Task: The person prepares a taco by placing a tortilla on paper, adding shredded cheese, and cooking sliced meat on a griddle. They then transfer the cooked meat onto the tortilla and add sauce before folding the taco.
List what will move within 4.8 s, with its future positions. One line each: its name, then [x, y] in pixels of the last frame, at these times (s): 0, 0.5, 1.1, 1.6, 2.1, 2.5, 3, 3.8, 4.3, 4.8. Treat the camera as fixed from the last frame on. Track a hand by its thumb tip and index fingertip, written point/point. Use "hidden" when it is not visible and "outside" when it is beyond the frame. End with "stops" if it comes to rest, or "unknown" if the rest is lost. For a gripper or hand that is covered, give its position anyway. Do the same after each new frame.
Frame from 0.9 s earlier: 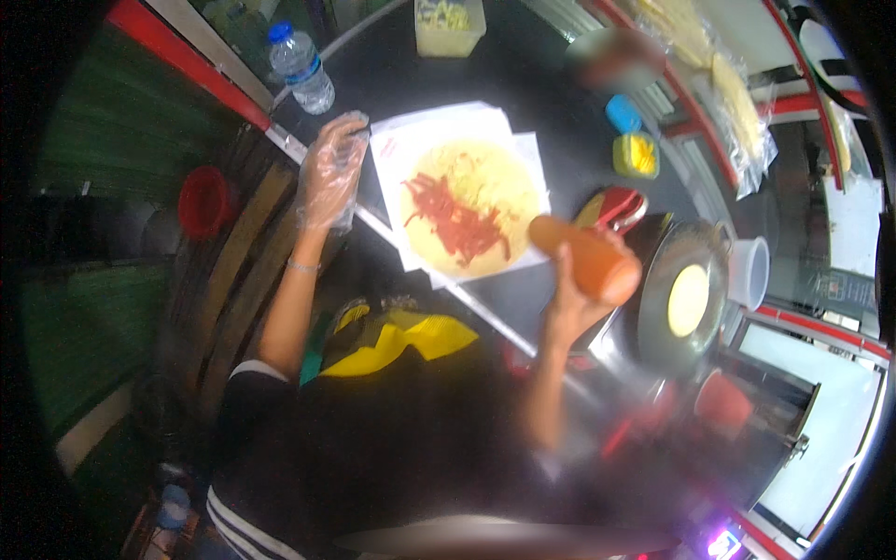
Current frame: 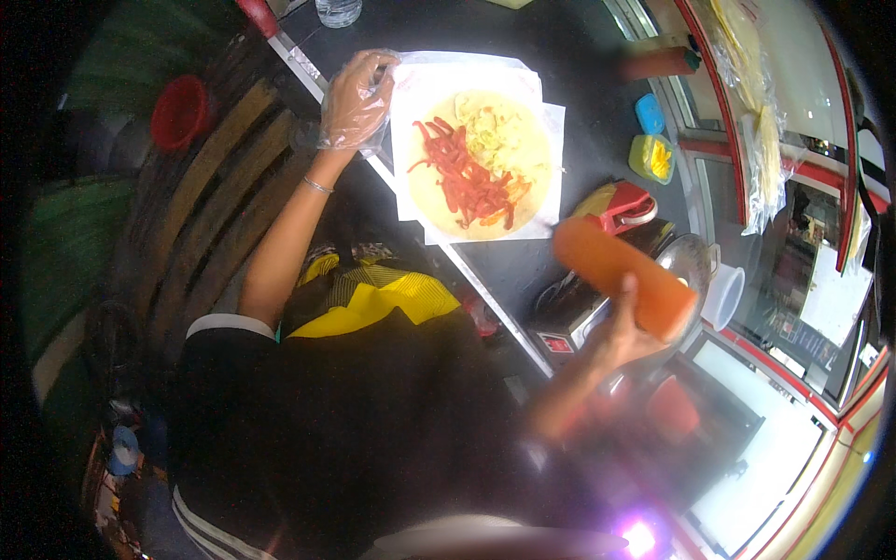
orange sauce squeeze bottle with blue cap: [624, 277] [625, 257] [613, 216] [620, 176] [616, 202] [646, 247] [636, 272] [509, 144] [632, 93] [624, 131]
left hand: [389, 72]/[393, 62] [391, 73]/[393, 63] [391, 76]/[392, 66] [391, 76]/[393, 68] [390, 74]/[391, 68] [390, 74]/[391, 67] [387, 70]/[389, 66] [544, 91]/[542, 84] [618, 115]/[628, 89] [660, 92]/[662, 71]
right hand: [627, 269]/[658, 273] [614, 249]/[669, 250] [614, 202]/[672, 199] [609, 165]/[649, 163] [623, 190]/[664, 190] [649, 233]/[683, 238] [638, 259]/[675, 263] [552, 393]/[597, 352] [680, 313]/[744, 273] [548, 258]/[560, 222]

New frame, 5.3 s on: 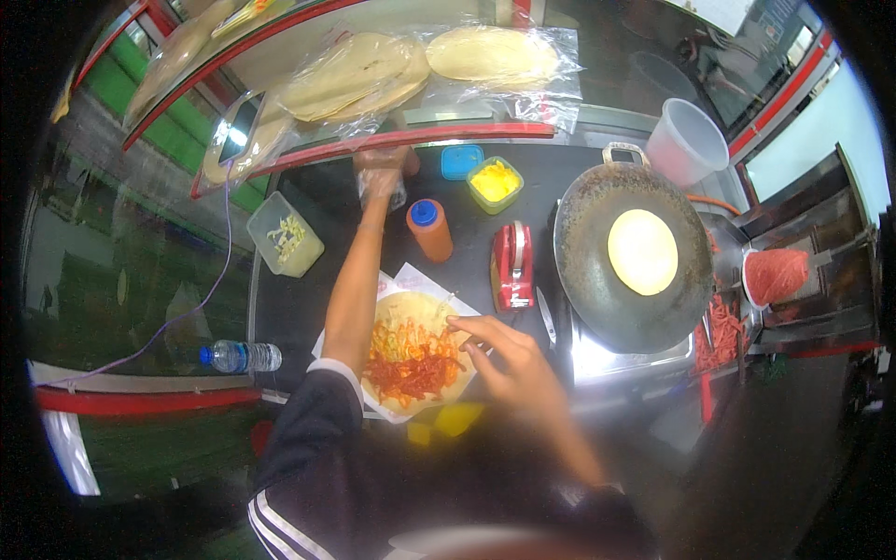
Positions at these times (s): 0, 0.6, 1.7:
red sauce squeeze bottle with green cap: [403, 154] [719, 331] [470, 339]
left hand: [404, 143]/[379, 134] [299, 391]/[266, 385] [313, 416]/[327, 400]
right hand: [472, 352]/[455, 325] [440, 315]/[450, 270] [436, 357]/[455, 303]

